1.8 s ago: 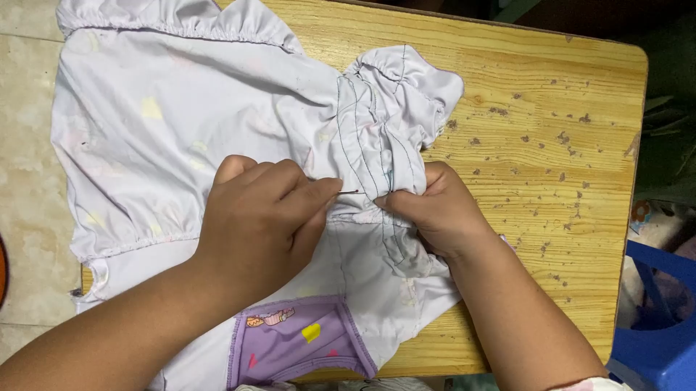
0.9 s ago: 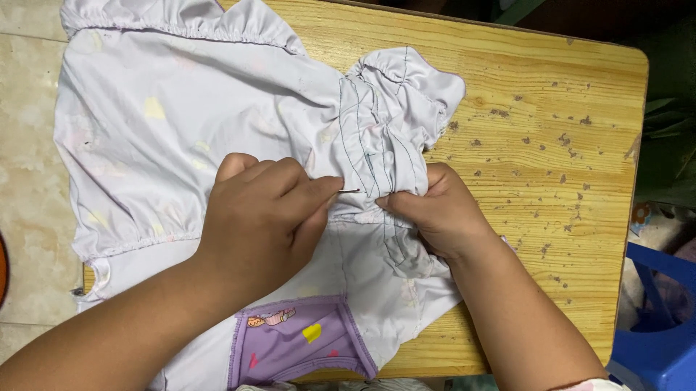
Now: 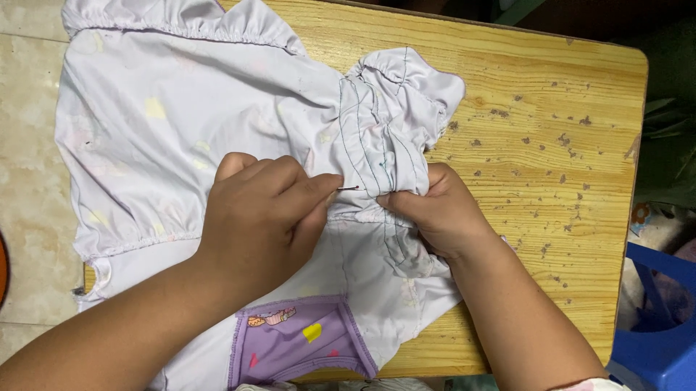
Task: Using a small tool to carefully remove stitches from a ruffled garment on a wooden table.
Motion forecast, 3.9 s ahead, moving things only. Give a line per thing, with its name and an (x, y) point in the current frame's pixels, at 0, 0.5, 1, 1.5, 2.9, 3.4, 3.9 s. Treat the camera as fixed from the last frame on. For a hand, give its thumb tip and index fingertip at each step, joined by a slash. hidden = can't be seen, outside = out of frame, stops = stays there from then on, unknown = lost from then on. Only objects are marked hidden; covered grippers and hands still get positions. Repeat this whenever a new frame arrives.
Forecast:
small seam ripper: (339, 189) (313, 165) (338, 188) (315, 171) (341, 184) (335, 184) (333, 184)
left hand: (325, 187)/(332, 187) (296, 172)/(310, 153) (321, 185)/(332, 185) (297, 178)/(314, 160) (323, 183)/(337, 181) (319, 184)/(330, 179) (319, 180)/(328, 181)

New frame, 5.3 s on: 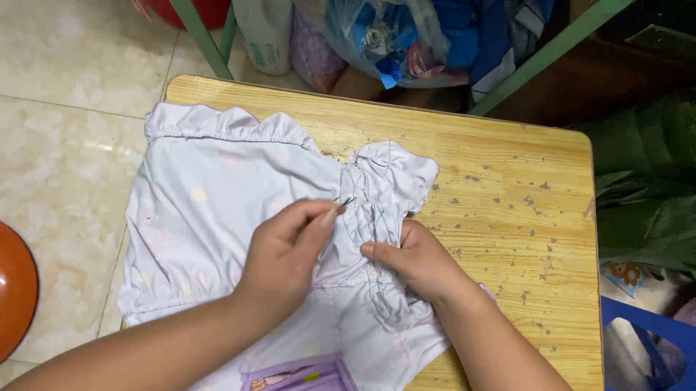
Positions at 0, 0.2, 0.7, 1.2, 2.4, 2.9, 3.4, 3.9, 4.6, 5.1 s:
small seam ripper: (340, 205) (346, 194) (346, 225) (351, 225) (357, 222) stops
pale lavender ruffled garment: (281, 248) (281, 243) (282, 237) stops
left hand: (326, 211)/(342, 209) (335, 203)/(348, 198) (331, 228)/(345, 225) (320, 226)/(345, 224) (324, 226)/(352, 220) (321, 226)/(349, 220) (320, 224)/(350, 219) (320, 224)/(351, 219) (320, 229)/(354, 218) (321, 223)/(351, 218)
right hand: (358, 244)/(357, 240) (366, 231)/(366, 231) (378, 236)/(370, 234) (380, 237)/(373, 228) (381, 241)/(377, 233) (375, 232)/(371, 224) (377, 232)/(372, 219) stops

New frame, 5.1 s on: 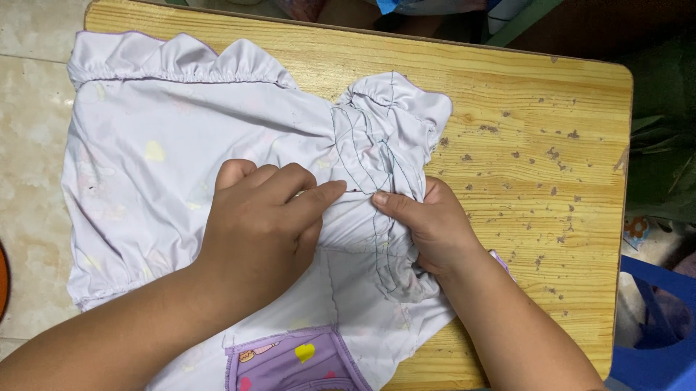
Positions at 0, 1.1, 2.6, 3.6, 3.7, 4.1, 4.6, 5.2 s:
small seam ripper: (347, 192) (345, 192) (346, 190) (330, 177) (293, 157) (354, 186) (348, 189) (322, 178)
pale lavender ruffled garment: (260, 206) (260, 206) (261, 206) (261, 206) (260, 205) (259, 206) (259, 205) (247, 211)
left hand: (303, 197)/(340, 191) (302, 202)/(339, 190) (300, 198)/(341, 190) (307, 187)/(326, 168) (271, 174)/(285, 150) (334, 194)/(355, 181) (324, 197)/(345, 185) (312, 194)/(322, 174)
right hand: (374, 200)/(369, 181) (375, 201)/(369, 181) (376, 203)/(369, 184) (375, 204)/(369, 182) (373, 205)/(367, 188) (360, 207)/(355, 186) (365, 200)/(353, 189) (353, 219)/(347, 208)

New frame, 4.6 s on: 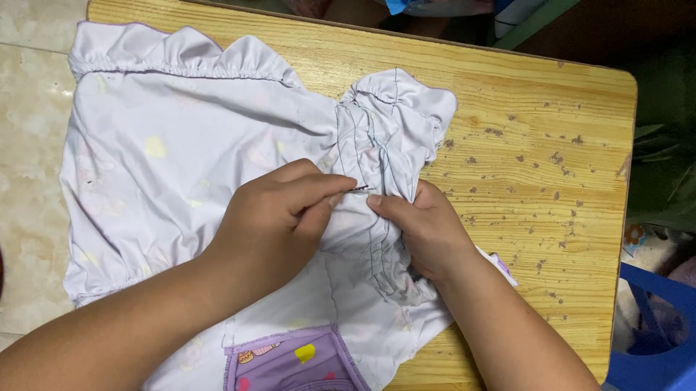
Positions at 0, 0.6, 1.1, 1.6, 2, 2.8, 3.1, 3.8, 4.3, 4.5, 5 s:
small seam ripper: (353, 190) (328, 178) (356, 105) (357, 143) (358, 166) (386, 124) (366, 157) (363, 161) (365, 151) (338, 120) (369, 162)
pale lavender ruffled garment: (262, 204) (250, 211) (257, 210) (263, 222) (261, 214) (286, 195) (274, 196) stops
left hand: (330, 198)/(351, 186) (317, 194)/(327, 174) (343, 121)/(353, 101) (340, 148)/(362, 138) (309, 186)/(351, 163) (366, 132)/(388, 115) (338, 167)/(367, 151) (327, 171)/(355, 159) (337, 157)/(366, 143) (317, 136)/(336, 113) (327, 176)/(360, 161)
right hand: (369, 201)/(357, 190) (358, 220)/(352, 209) (359, 182)/(360, 168) (372, 188)/(367, 177) (385, 182)/(373, 166) (381, 148)/(376, 134) (388, 152)/(381, 139) (392, 150)/(387, 130) (384, 164)/(382, 140) (376, 166)/(376, 142) (389, 170)/(385, 136)

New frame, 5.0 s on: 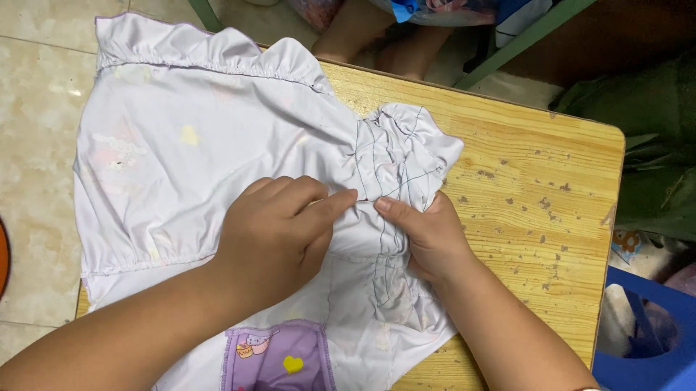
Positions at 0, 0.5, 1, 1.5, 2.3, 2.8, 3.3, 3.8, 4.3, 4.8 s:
small seam ripper: (358, 200) (355, 196) (339, 182) (355, 197) (353, 197) (312, 163) (353, 196) (336, 176) (357, 195) (353, 195)
left hand: (318, 209)/(350, 198) (314, 205)/(347, 195) (308, 191)/(338, 180) (315, 202)/(348, 196) (312, 203)/(348, 195) (296, 181)/(308, 158) (310, 200)/(347, 195) (316, 185)/(332, 169) (318, 201)/(350, 194) (311, 202)/(347, 193)

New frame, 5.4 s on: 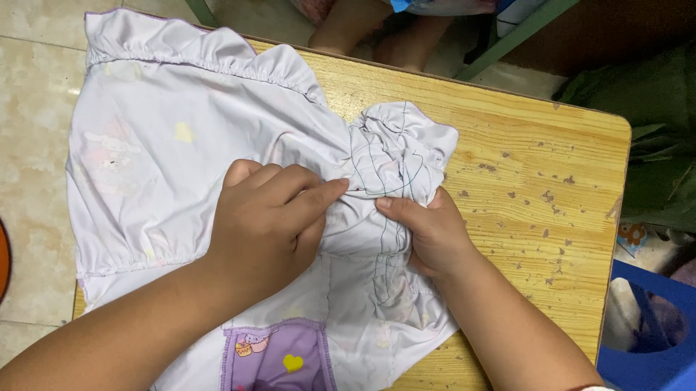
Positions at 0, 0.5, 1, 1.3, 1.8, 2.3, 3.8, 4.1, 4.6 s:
small seam ripper: (348, 190) (290, 160) (348, 191) (350, 189) (348, 190) (345, 189) (279, 158) (343, 189) (345, 187)
left hand: (310, 193)/(344, 189) (274, 173)/(287, 153) (308, 196)/(345, 190) (316, 193)/(346, 189) (311, 193)/(342, 189) (307, 193)/(341, 188) (267, 174)/(279, 150) (306, 190)/(339, 189) (307, 189)/(340, 185)

